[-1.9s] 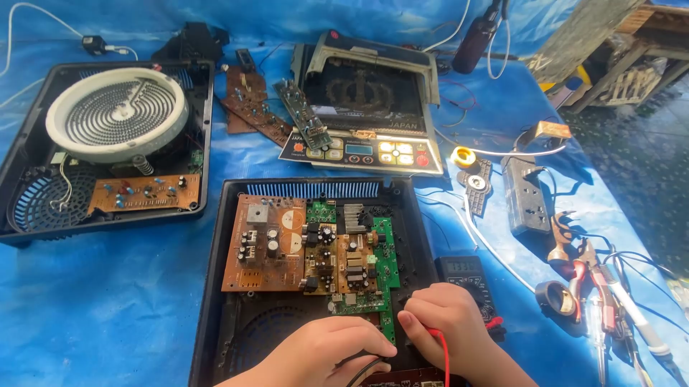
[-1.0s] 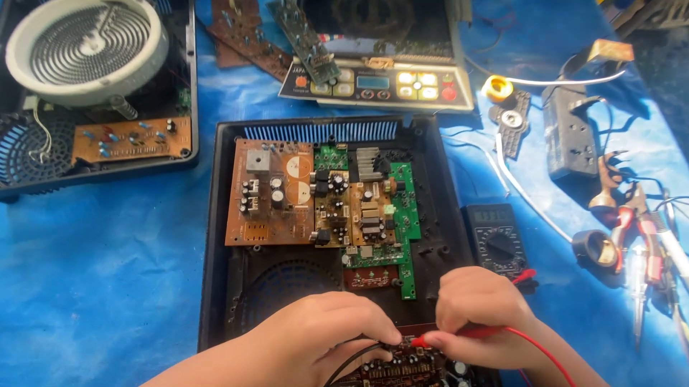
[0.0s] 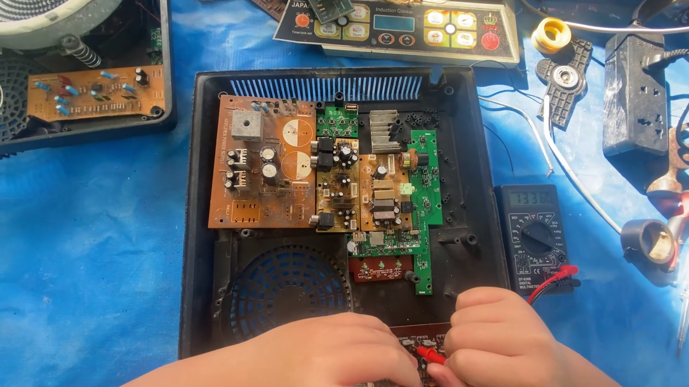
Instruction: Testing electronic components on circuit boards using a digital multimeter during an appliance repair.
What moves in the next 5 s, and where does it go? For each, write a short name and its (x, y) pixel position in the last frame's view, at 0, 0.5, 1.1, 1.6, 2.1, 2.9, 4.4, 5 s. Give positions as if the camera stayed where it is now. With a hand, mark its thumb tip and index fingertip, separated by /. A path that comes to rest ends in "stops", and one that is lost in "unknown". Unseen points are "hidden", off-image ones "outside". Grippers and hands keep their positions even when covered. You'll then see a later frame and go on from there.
red multimeter probe: (434, 356) (437, 361) (435, 364) (432, 364) (431, 363) outside (411, 385) (535, 381)
right hand: (428, 366)/(475, 375) (432, 375)/(473, 377) (437, 378)/(464, 378) (436, 385)/(466, 380) outside/(465, 380) outside outside (577, 375)/outside

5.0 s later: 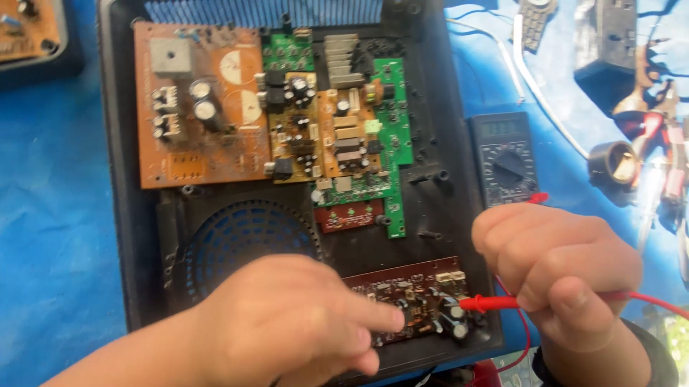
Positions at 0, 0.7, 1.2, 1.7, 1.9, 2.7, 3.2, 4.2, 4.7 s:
red multimeter probe: (511, 303) (507, 273) (495, 279) (490, 284) (481, 286) (481, 287) (523, 282) (496, 283) (485, 288)
black multimeter probe: hidden (436, 325) (433, 331) (434, 331) (432, 332) (431, 333) (435, 334) (436, 290) hidden
left hand: (356, 359)/(363, 340) (395, 383)/(441, 344) (391, 384)/(443, 356) (392, 378)/(439, 349) (393, 377)/(435, 346) (391, 379)/(433, 351) (370, 353)/(424, 353) (412, 329)/(422, 321) (413, 337)/(421, 311)
right hand: (557, 289)/(544, 309) (460, 255)/(487, 278) (441, 263)/(482, 279) (434, 266)/(480, 283) (429, 269)/(474, 285) (428, 270)/(473, 286) (469, 256)/(505, 280) (441, 262)/(492, 279) (432, 276)/(480, 290)

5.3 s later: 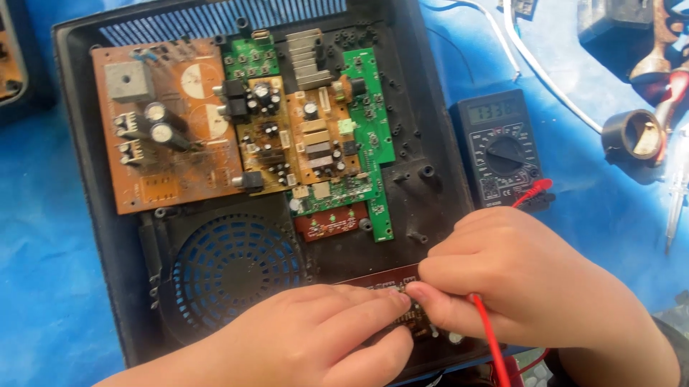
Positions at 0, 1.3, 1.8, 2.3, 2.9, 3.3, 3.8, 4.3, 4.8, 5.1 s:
red multimeter probe: (475, 298) (296, 358) (296, 357) (296, 355) hidden hidden hidden (342, 372) (339, 375) (345, 374)
black multimeter probe: hidden (199, 350) (195, 373) (200, 381) (203, 380) (200, 378) (198, 379) (192, 377) (203, 374) (216, 364)
left hand: (392, 343)/(397, 334) (207, 366)/(243, 347) (229, 361)/(260, 363) (234, 367)/(262, 371) (232, 372)/(261, 375) (229, 375)/(262, 374) (226, 378)/(261, 380) (221, 376)/(254, 373) (234, 369)/(260, 369) outside/(255, 363)
right hand: (409, 288)/(469, 299) (312, 374)/(311, 361) (301, 375)/(305, 365) (309, 375)/(313, 366) (321, 377)/(337, 369) (307, 376)/(306, 368) (296, 383)/(305, 365) (296, 383)/(301, 363) (300, 386)/(300, 364) (307, 386)/(302, 361)

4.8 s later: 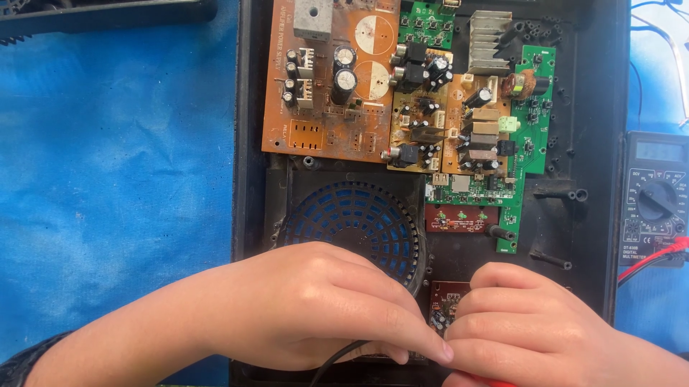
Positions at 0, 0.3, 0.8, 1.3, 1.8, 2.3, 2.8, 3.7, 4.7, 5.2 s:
red multimeter probe: (493, 382) (494, 382) (444, 378) (427, 380) outside hidden hidden hidden hidden (314, 362)
black multimeter probe: (368, 342) (387, 336) (384, 345) (368, 371) outside outside outside outside outside outside
left hand: (400, 346)/(446, 358) (402, 367)/(443, 349) (392, 385)/(422, 366) outside outside outside outside outside outside outside
right hand: (442, 379)/(439, 356) (441, 381)/(437, 354) outside/(456, 381) outside/(442, 383) outside outside outside outside outside outside/(343, 379)

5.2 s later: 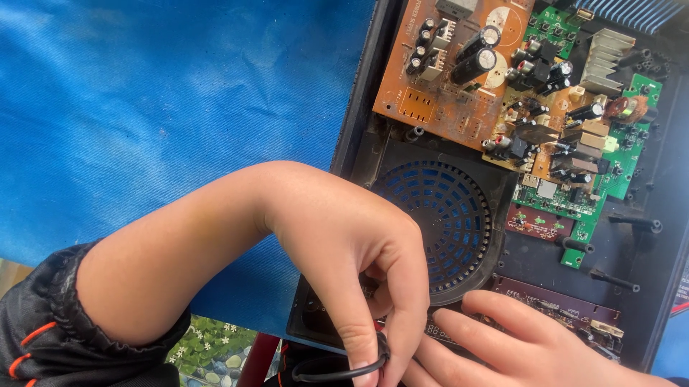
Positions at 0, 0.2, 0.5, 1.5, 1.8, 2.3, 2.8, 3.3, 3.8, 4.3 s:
red multimeter probe: (378, 326) (377, 325) (378, 326) outside outside outside outside (686, 245) stops
black multimeter probe: (383, 348) (381, 349) (381, 349) outside outside outside (643, 267) (614, 262) (614, 264) (646, 243)
left hand: (365, 379)/outside (362, 378)/outside (360, 381)/outside outside outside outside (649, 253)/(688, 260) (615, 244)/(653, 255) (607, 248)/(634, 261) (606, 263)/(620, 263)
right hand: (440, 364)/(406, 347) (423, 374)/(404, 351) (423, 367)/(409, 351) outside outside outside outside/(675, 242) outside/(662, 242) stops

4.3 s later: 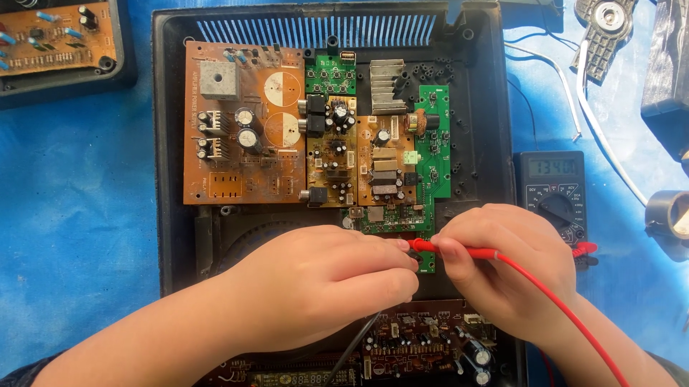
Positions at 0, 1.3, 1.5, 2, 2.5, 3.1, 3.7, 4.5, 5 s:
red multimeter probe: (452, 249) (449, 283) (449, 282) (450, 277) (450, 289) (444, 289) (477, 260) (454, 248) (450, 247)
black multimeter probe: (413, 260) (382, 296) (382, 296) (377, 292) (368, 290) (372, 287) (359, 265) (368, 249) (370, 253)
left hand: (389, 288)/(391, 289) (381, 273)/(408, 276) (383, 272)/(407, 277) (375, 268)/(407, 270) (385, 281)/(399, 277) (384, 276)/(399, 274) (368, 256)/(410, 243) (367, 248)/(403, 228) (369, 245)/(403, 236)
right hand: (450, 243)/(441, 247) (422, 284)/(423, 270) (421, 282)/(423, 271) (424, 273)/(420, 265) (422, 292)/(414, 272) (414, 291)/(405, 270) (479, 254)/(465, 256) (444, 249)/(439, 245) (442, 248)/(438, 245)

